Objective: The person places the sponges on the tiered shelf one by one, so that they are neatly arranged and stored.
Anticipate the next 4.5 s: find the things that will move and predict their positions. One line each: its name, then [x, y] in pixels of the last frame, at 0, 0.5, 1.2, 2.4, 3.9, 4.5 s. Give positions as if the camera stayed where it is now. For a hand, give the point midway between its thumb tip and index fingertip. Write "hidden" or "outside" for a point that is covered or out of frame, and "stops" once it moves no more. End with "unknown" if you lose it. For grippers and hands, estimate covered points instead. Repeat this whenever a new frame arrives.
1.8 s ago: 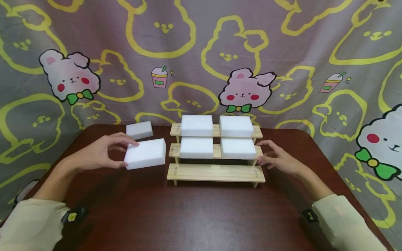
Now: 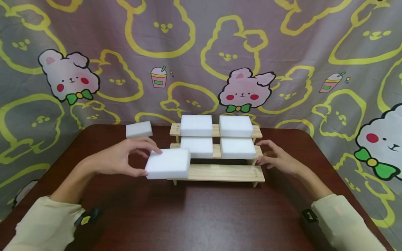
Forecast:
white rectangular sponge: [168, 163] [179, 169] [195, 173] [213, 174] [231, 177] [232, 178]
left hand: [156, 165] [167, 170] [182, 175] [200, 178] [218, 180] [220, 182]

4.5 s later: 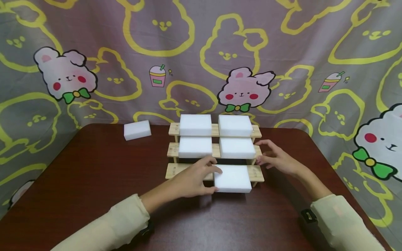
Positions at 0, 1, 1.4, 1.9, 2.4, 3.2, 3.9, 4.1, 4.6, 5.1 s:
white rectangular sponge: [232, 178] [236, 173] [236, 171] stops
left hand: [219, 182] [223, 177] [224, 175] [226, 173] [227, 172] [227, 171] [210, 170] [200, 164] [175, 150] [162, 143]

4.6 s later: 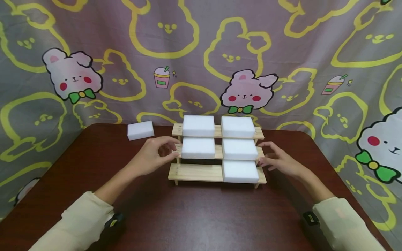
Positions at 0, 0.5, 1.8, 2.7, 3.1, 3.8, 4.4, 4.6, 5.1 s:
white rectangular sponge: [141, 130] [141, 130] [141, 130] [141, 131] [141, 138] [142, 146] [142, 145] [142, 144] [141, 142]
left hand: [179, 150] [165, 143] [139, 133] [134, 135] [134, 139] [134, 145] [134, 149] [135, 147] [133, 144]

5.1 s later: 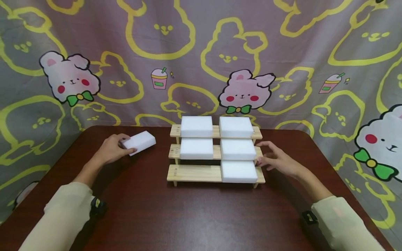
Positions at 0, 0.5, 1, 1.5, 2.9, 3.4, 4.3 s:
white rectangular sponge: [139, 143] [140, 144] [140, 142] [141, 142] [143, 149] [145, 152] [152, 164]
left hand: [132, 145] [132, 144] [132, 142] [131, 143] [131, 150] [134, 152] [141, 163]

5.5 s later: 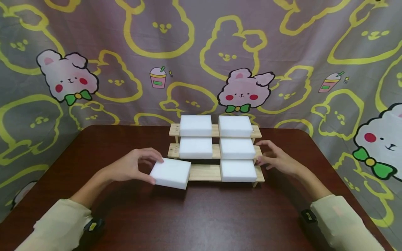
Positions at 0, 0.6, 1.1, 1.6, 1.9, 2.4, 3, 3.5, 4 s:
white rectangular sponge: [171, 173] [179, 173] [180, 174] [180, 174] [184, 172] [189, 171] [193, 170] stops
left hand: [160, 172] [168, 174] [169, 177] [167, 177] [170, 176] [175, 176] [179, 175] stops

